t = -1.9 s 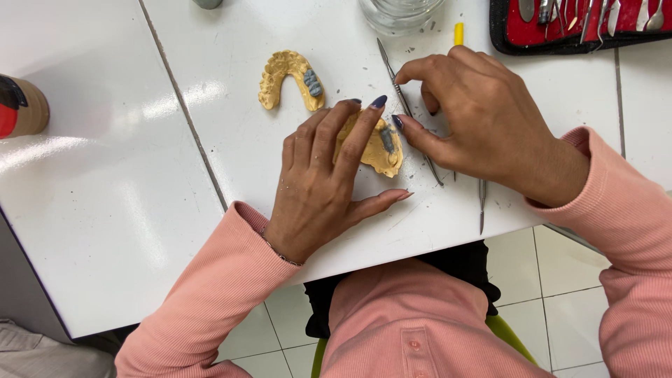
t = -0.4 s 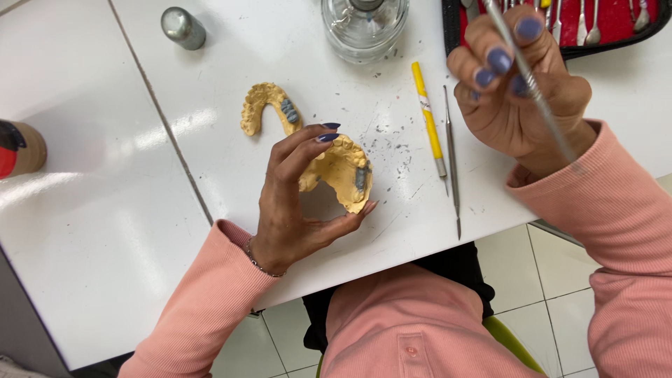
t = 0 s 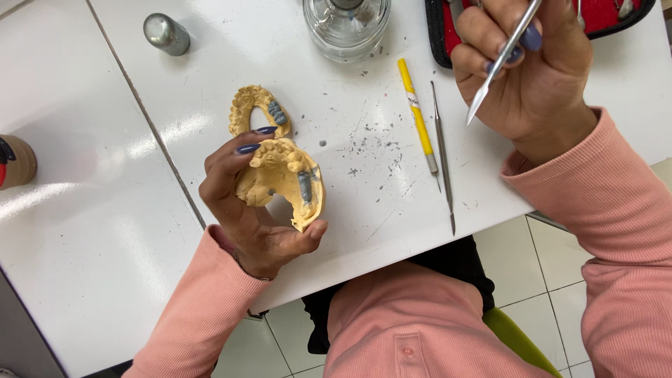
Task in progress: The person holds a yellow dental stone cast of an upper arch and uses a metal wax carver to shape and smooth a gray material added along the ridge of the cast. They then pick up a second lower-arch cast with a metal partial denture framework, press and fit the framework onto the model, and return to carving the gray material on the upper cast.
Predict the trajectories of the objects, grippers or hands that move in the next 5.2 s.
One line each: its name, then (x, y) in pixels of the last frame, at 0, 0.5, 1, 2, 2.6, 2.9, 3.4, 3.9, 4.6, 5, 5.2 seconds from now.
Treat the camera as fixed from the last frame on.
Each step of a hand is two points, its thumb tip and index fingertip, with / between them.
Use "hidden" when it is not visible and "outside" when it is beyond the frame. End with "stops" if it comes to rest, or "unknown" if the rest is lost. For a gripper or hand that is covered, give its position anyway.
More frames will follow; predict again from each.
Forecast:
yellow upper-arch dental cast: (284, 181) (317, 178) (279, 160) (291, 153) (291, 153) (289, 154) (290, 154) (289, 155) (302, 165) (308, 166) (310, 166)
double-ended metal wax carver: (517, 37) (484, 40) (420, 44) (415, 96) (415, 96) (413, 97) (417, 92) (412, 96) (419, 89) (424, 92) (423, 98)
left hand: (337, 216)/(257, 153) (347, 200)/(302, 149) (328, 188)/(244, 143) (316, 171)/(261, 137) (315, 172)/(261, 138) (311, 173)/(258, 138) (312, 172)/(260, 138) (310, 174)/(258, 138) (328, 186)/(270, 142) (336, 188)/(281, 140) (337, 188)/(283, 141)
right hand: (564, 2)/(538, 45) (536, 7)/(500, 37) (407, 66)/(400, 49) (377, 124)/(393, 113) (376, 120)/(394, 113) (376, 121)/(393, 115) (381, 118)/(396, 111) (378, 123)/(394, 117) (381, 122)/(396, 111) (389, 129)/(398, 116) (385, 133)/(393, 122)

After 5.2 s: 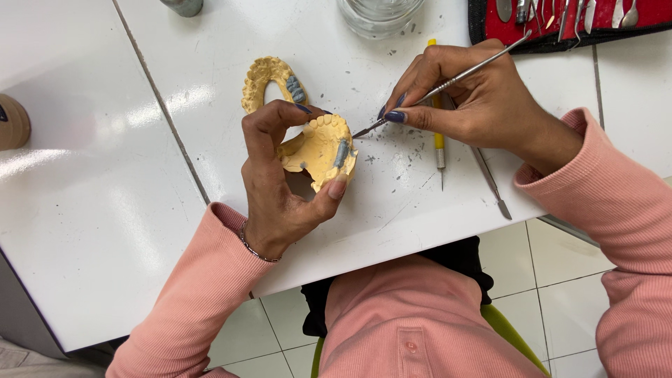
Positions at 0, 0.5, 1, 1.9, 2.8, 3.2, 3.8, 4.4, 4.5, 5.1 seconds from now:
yellow upper-arch dental cast: (320, 150) (312, 150) (309, 148) (305, 149) (308, 151) (312, 153) (313, 166) (306, 152) (304, 154) (300, 160)
double-ended metal wax carver: (444, 86) (444, 92) (435, 109) (437, 104) (435, 109) (436, 109) (439, 104) (466, 82) (442, 114) (436, 106)
left hand: (347, 174)/(294, 121) (337, 172)/(280, 124) (332, 168)/(279, 122) (318, 172)/(277, 118) (331, 173)/(277, 128) (338, 179)/(284, 130) (337, 201)/(282, 140) (327, 181)/(273, 129) (324, 180)/(270, 129) (316, 179)/(259, 136)
right hand: (401, 120)/(410, 109) (400, 127)/(415, 116) (396, 140)/(406, 129) (398, 134)/(410, 126) (395, 140)/(403, 129) (397, 140)/(404, 129) (402, 135)/(413, 126) (418, 108)/(412, 101) (422, 123)/(407, 119) (450, 117)/(419, 101)

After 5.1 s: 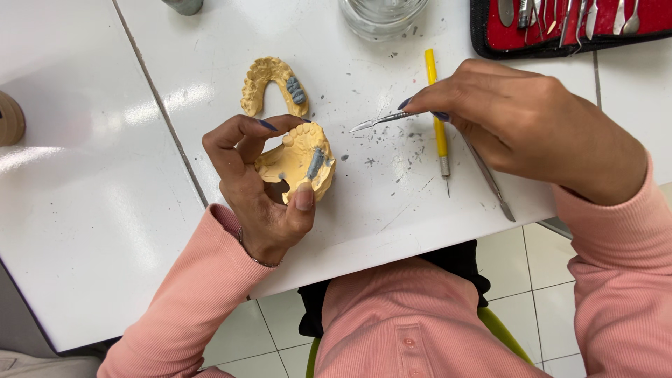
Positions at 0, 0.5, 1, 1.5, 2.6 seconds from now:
yellow upper-arch dental cast: (299, 161) (307, 167) (315, 167) (320, 169) (295, 158)
double-ended metal wax carver: (436, 109) (436, 131) (433, 135) (429, 138) (421, 140)
left hand: (315, 181)/(258, 137) (326, 184)/(273, 142) (335, 186)/(284, 141) (340, 191)/(291, 145) (324, 200)/(254, 145)
right hand: (449, 120)/(420, 103) (430, 147)/(396, 140) (411, 155)/(387, 150) (410, 153)/(387, 147) (410, 151)/(384, 143)

